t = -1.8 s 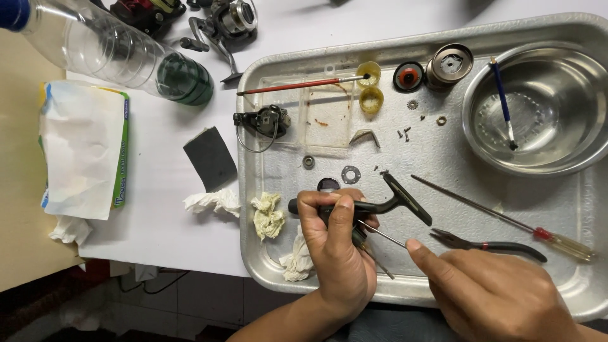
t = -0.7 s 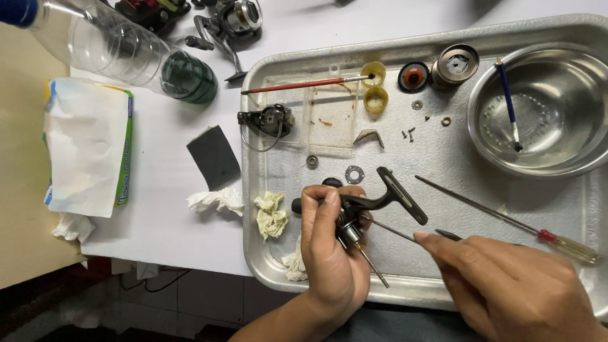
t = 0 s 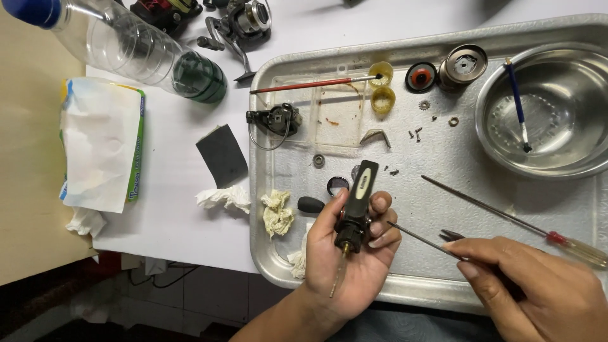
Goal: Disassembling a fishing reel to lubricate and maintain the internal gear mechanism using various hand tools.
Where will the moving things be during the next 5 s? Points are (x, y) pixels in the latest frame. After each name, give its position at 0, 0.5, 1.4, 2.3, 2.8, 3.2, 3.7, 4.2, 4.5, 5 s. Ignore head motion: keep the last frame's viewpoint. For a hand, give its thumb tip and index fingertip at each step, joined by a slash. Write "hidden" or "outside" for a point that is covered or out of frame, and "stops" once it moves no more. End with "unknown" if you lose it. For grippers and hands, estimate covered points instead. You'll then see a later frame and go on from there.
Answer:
dark reel housing with mounting foot: (355, 211) (353, 215) (344, 208) (307, 228) (302, 226) (305, 223) (316, 215) (307, 214) (305, 216) (311, 216)
reel gearbox half with main shaft: (351, 233) (354, 237) (351, 231) (330, 237) (327, 233) (325, 230) (334, 230) (326, 231) (318, 232) (321, 237)
small pink-handled screwdriver: (441, 249) (431, 246) (433, 225) (405, 246) (390, 255) (372, 265) (384, 270) stops
left hand: (347, 190)/(369, 202) (360, 196)/(371, 201) (344, 186)/(371, 200) (284, 212)/(318, 208) (284, 206)/(312, 208) (283, 205)/(306, 207) (309, 202)/(321, 205) (298, 194)/(322, 206) (297, 197)/(320, 207) (306, 199)/(329, 211)
right hand: (463, 262)/(448, 248) (458, 263)/(443, 251) (481, 253)/(466, 240) (458, 264)/(451, 250) (446, 263)/(449, 257) (437, 268)/(444, 262) (433, 275)/(444, 267) (437, 274)/(448, 268) stops

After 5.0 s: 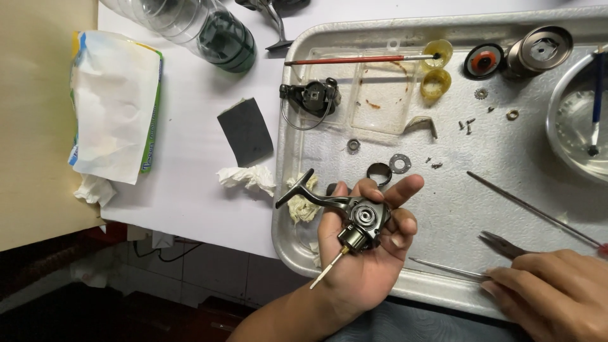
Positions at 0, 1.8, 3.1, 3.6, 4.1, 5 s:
dark reel housing with mounting foot: (350, 207) (354, 206) (359, 207) (359, 206) (358, 206) (362, 215)
reel gearbox half with main shaft: (359, 231) (359, 234) (365, 233) (365, 232) (365, 232) (370, 241)
long screwdriver with clear yellow and red handle: (556, 222) (516, 264) hidden (517, 249) (521, 253) (526, 252)
left hand: (343, 189)/(371, 205) (361, 173)/(374, 210) (374, 175)/(379, 207) (369, 170)/(377, 203) (365, 172)/(376, 204) (369, 182)/(383, 215)
right hand: (482, 278)/(494, 273) (578, 279)/(549, 262) unknown

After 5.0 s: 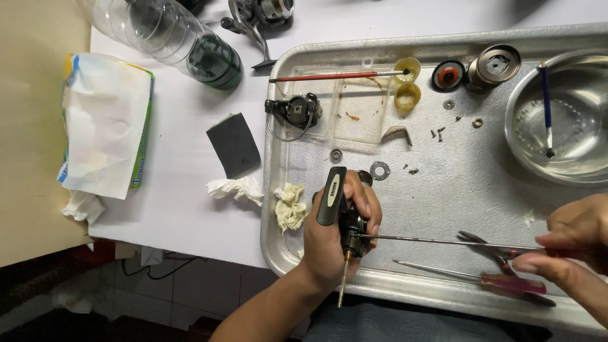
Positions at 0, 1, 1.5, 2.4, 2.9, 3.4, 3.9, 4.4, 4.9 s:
dark reel housing with mounting foot: (344, 214) (350, 219) (349, 218) (344, 213) (317, 214) (309, 211) (312, 204) (322, 203) (329, 209)
reel gearbox half with main shaft: (352, 237) (358, 241) (357, 240) (354, 236) (330, 235) (323, 233) (327, 226) (331, 225) (352, 220)
long screwdriver with clear yellow and red handle: (499, 245) (493, 237) (476, 232) (560, 255) outside (548, 74) (553, 214) (497, 213) (513, 215)
left hand: (349, 183)/(363, 213) (352, 190)/(366, 213) (351, 190)/(364, 212) (348, 187)/(362, 210) (314, 191)/(331, 209) (302, 187)/(324, 207) (305, 188)/(326, 204) (312, 188)/(332, 201) (323, 198)/(342, 185)
right hand: (524, 256)/(548, 252) (508, 243)/(504, 234) (489, 237)/(486, 232) (405, 240)/(370, 235) (414, 145)/(388, 131) (395, 94)/(396, 95) (434, 224)/(411, 213) (440, 219)/(429, 206) (505, 278)/(504, 268)

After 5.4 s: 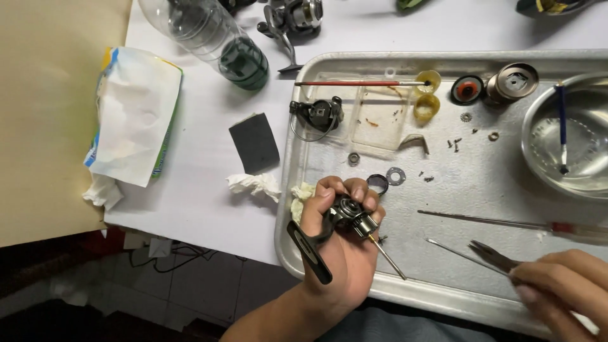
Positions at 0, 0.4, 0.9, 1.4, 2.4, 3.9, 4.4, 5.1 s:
dark reel housing with mounting foot: (333, 217) (344, 214) (348, 215) (349, 216) (353, 218) (388, 220) (428, 203) (414, 223)
reel gearbox half with main shaft: (358, 221) (369, 212) (374, 213) (375, 213) (377, 216) (397, 225) (434, 221) (427, 239)
small pink-handled screwdriver: (502, 272) (477, 271) (437, 271) (436, 271) (433, 267) hidden hidden hidden
left hand: (332, 191)/(338, 197) (333, 193)/(341, 196) (337, 192)/(347, 199) (339, 197)/(346, 200) (345, 199)/(349, 203) (367, 194)/(379, 196) (391, 210)/(423, 189) (410, 207)/(421, 204)

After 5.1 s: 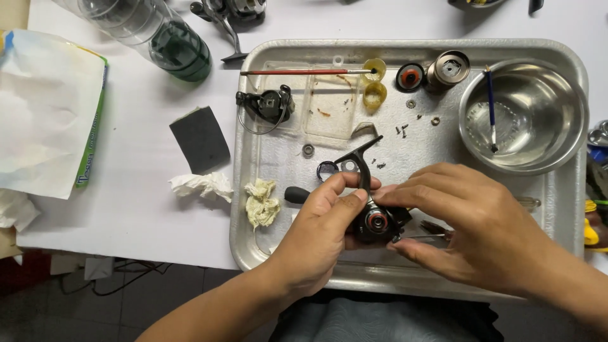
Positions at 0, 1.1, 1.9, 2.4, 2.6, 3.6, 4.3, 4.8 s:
dark reel housing with mounting foot: (369, 207) (376, 209) (387, 208) (388, 208) (391, 209) (379, 199) (389, 219) (373, 225)
reel gearbox half with main shaft: (382, 222) (393, 219) (402, 220) (404, 222) (405, 222) (399, 201) (398, 224) (382, 225)
left hand: (365, 192)/(375, 188) (371, 204)/(366, 182) (379, 206)/(377, 186) (382, 208)/(381, 192) (383, 207)/(384, 190) (358, 190)/(366, 180) (370, 207)/(390, 198) (383, 223)/(401, 204)
right hand: (391, 246)/(382, 202) (392, 237)/(382, 198) (405, 236)/(396, 205) (405, 233)/(400, 204) (405, 231)/(401, 205) (419, 221)/(420, 176) (437, 257)/(426, 193) (442, 276)/(440, 184)

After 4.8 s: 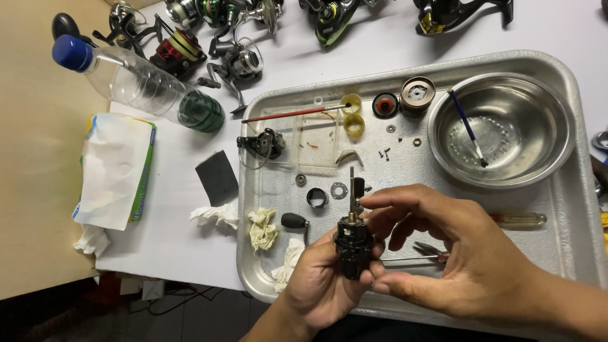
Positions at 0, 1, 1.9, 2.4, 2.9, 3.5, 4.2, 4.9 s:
dark reel housing with mounting foot: (348, 245) (342, 240) (347, 242) (372, 239) (370, 245) (360, 243) (307, 234) (302, 242)
reel gearbox half with main shaft: (357, 245) (355, 244) (360, 218) (382, 223) (377, 224) (383, 228) (379, 228) (386, 221)
left hand: (356, 243)/(377, 225) (336, 235)/(347, 218) (348, 254)/(340, 241) (384, 263)/(387, 256) (382, 259)/(361, 239) (375, 268)/(363, 259) (291, 240)/(292, 228) (283, 238)/(287, 225)
right hand: (376, 289)/(364, 202) (377, 288)/(377, 242) (386, 234)/(375, 204) (382, 244)/(375, 205) (377, 246)/(365, 209) (383, 252)/(373, 216) (389, 230)/(371, 204) (400, 215)/(372, 191)

